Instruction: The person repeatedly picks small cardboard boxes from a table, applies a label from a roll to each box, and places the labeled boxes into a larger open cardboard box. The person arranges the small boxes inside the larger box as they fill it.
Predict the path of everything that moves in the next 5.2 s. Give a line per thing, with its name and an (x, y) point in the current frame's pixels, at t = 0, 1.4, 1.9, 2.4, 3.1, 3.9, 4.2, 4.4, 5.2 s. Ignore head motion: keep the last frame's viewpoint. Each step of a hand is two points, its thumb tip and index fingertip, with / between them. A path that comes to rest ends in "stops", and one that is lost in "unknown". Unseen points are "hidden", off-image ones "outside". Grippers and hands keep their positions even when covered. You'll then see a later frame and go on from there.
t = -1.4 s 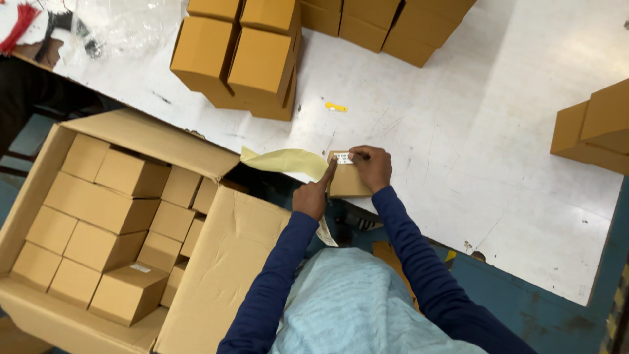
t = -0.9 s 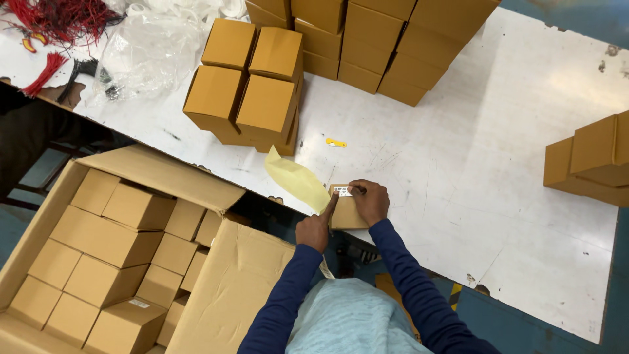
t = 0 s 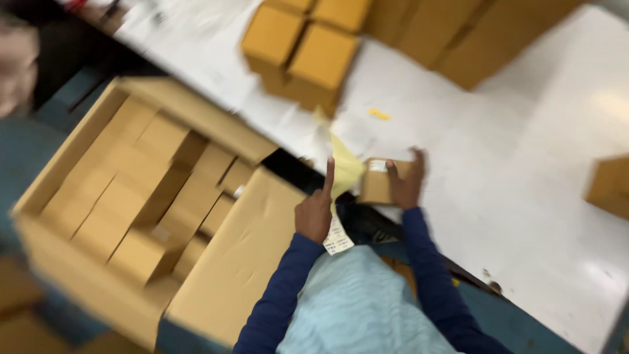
small brown cardboard box with white label: (383, 182) (206, 249) (172, 258) (162, 283) (186, 189) (170, 244) (190, 234) (201, 232) (200, 232)
yellow label sheet: (341, 177) (146, 353) (142, 348) (150, 333) (150, 336) (143, 334) (146, 334) (145, 342) (149, 339)
left hand: (323, 203)/(324, 167) (160, 346)/(161, 349) (159, 341)/(154, 341) (172, 330)/(163, 333) (171, 333)/(163, 338) (169, 331)/(160, 336) (170, 331)/(161, 336) (168, 337)/(157, 340) (172, 334)/(164, 343)
right hand: (390, 162)/(416, 147) (191, 269)/(189, 242) (163, 263)/(158, 235) (160, 284)/(145, 271) (194, 215)/(191, 193) (157, 238)/(177, 226) (171, 212)/(197, 223) (179, 208)/(207, 214) (196, 251)/(174, 211)

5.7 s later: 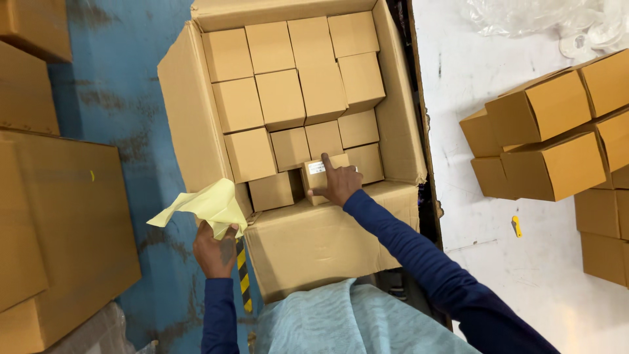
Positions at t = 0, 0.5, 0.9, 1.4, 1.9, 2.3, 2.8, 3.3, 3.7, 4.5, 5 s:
small brown cardboard box with white label: (324, 177) (320, 176) (330, 174) (326, 183) (336, 179) (336, 179) (336, 179) (329, 174) (316, 138) (313, 138) (302, 139)
yellow label sheet: (211, 206) (214, 205) (216, 207) (214, 212) (218, 203) (223, 197) (219, 202) (218, 197) (219, 201) (216, 197) (230, 233)
small brown cardboard box: (361, 80) (361, 80) (361, 80) (361, 80) (380, 78) (380, 74) (375, 81) (376, 75) stops
left hand: (235, 224)/(219, 223) (237, 223)/(224, 218) (236, 227)/(224, 219) (237, 227)/(222, 220) (238, 219)/(223, 213) (242, 213)/(229, 202) (239, 221)/(226, 214) (241, 213)/(225, 211) (238, 217)/(224, 214) (234, 215)/(225, 210) (247, 241)/(238, 232)
right hand: (308, 195)/(325, 155) (297, 188)/(325, 150) (312, 163)/(329, 148) (303, 164)/(324, 153) (364, 97)/(373, 58) (366, 106)/(363, 58) (371, 103)/(373, 67) (316, 183)/(350, 140) (296, 139)/(343, 111) (299, 136)/(343, 124) (358, 205)/(362, 187)

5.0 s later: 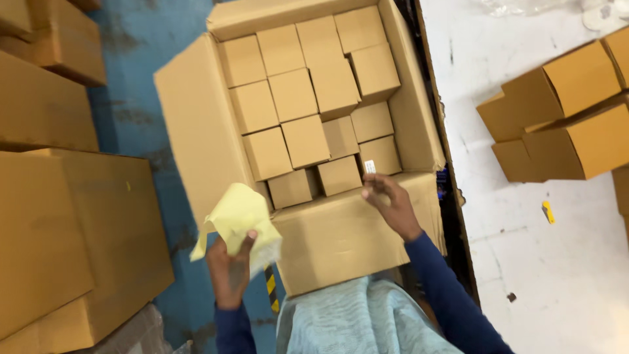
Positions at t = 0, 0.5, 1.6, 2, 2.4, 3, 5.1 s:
yellow label sheet: (241, 224) (369, 226) (447, 318) (438, 350) (433, 345) (429, 309) hidden
left hand: (256, 230)/(249, 224) (341, 208)/(340, 198) outside outside outside outside unknown
right hand: (364, 193)/(366, 176) (413, 241)/(412, 230) outside outside outside outside unknown

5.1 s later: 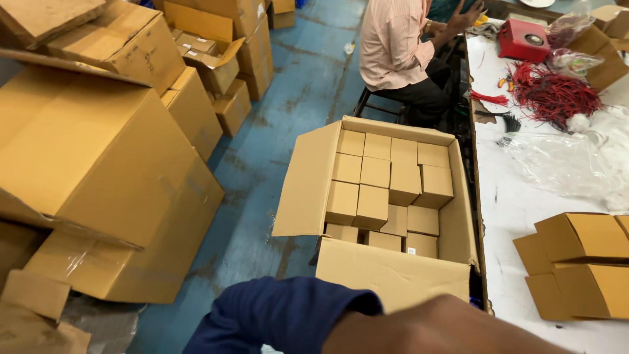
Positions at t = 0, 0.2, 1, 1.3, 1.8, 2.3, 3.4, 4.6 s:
large cardboard carton: (385, 202) (385, 202) (374, 204) (363, 209) (377, 208) (352, 210) (348, 208) (361, 206)
left hand: outside outside/(560, 350) (304, 283)/(296, 272) (289, 245)/(292, 244) (321, 196)/(327, 188) (322, 129)/(327, 122) (314, 113)/(315, 101) (321, 117)/(316, 97)

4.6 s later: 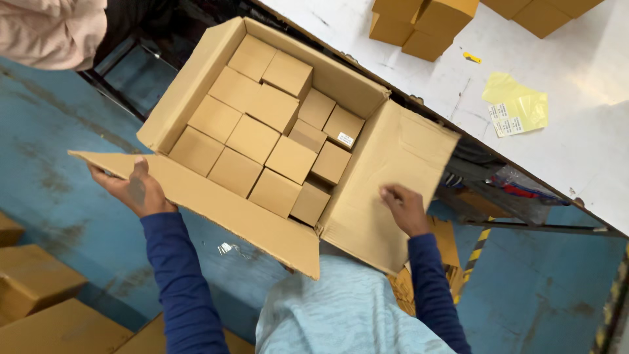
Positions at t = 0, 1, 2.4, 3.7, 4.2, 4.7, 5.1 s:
large cardboard carton: (270, 143) (268, 143) (291, 144) (295, 126) (289, 122) (287, 135) (289, 134)
small brown cardboard box: (288, 74) (288, 74) (288, 74) (327, 78) (341, 76) (348, 68) (348, 68)
left hand: (142, 163)/(92, 157) (148, 167)/(100, 160) (151, 167)/(112, 157) (157, 164)/(124, 160) (156, 160)/(123, 156) (153, 151)/(112, 143) (159, 146)/(120, 138)
right hand: (385, 195)/(385, 192) (314, 217)/(307, 214) (332, 133)/(327, 129) (332, 119)/(332, 85) (326, 108)/(347, 94) (279, 102)/(283, 109) (276, 80)/(278, 85)

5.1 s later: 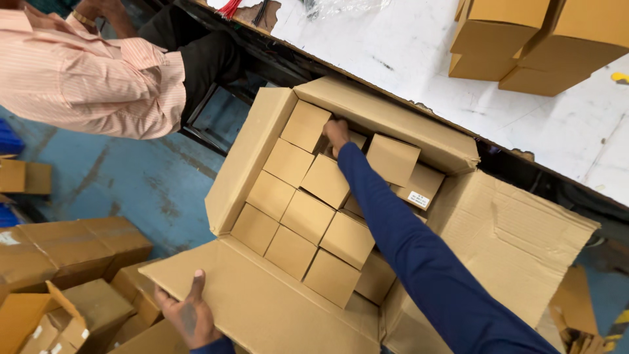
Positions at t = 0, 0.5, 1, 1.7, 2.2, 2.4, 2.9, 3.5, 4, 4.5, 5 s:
large cardboard carton: (334, 211) (340, 213) (339, 213) (338, 206) (336, 198) (335, 199) (334, 202) (335, 209) (335, 206) (334, 207) (328, 204)
small brown cardboard box: (392, 160) (392, 160) (392, 160) (392, 160) (392, 160) (392, 160) (381, 141) (341, 137) stops
small brown cardboard box: (307, 126) (310, 124) (303, 128) (286, 127) (300, 111) (301, 114) (302, 124) stops
left hand: (199, 273)/(168, 270) (201, 268)/(173, 264) (206, 266)/(174, 263) (204, 279)/(177, 278) (206, 286)/(184, 284) (207, 286)/(184, 284) (208, 285)/(185, 283) (214, 284)/(187, 284) (212, 279)/(185, 280) (208, 282)/(179, 282) (205, 272)/(175, 271)
right hand: (320, 124)/(324, 125) (309, 111)/(311, 113) (316, 114)/(320, 114) (317, 105)/(337, 93) (313, 98)/(351, 100) (314, 111)/(341, 107) (364, 142)/(404, 119) (368, 131)/(374, 119) (411, 194)/(409, 187) (410, 181)/(411, 179) (393, 253)/(396, 251)

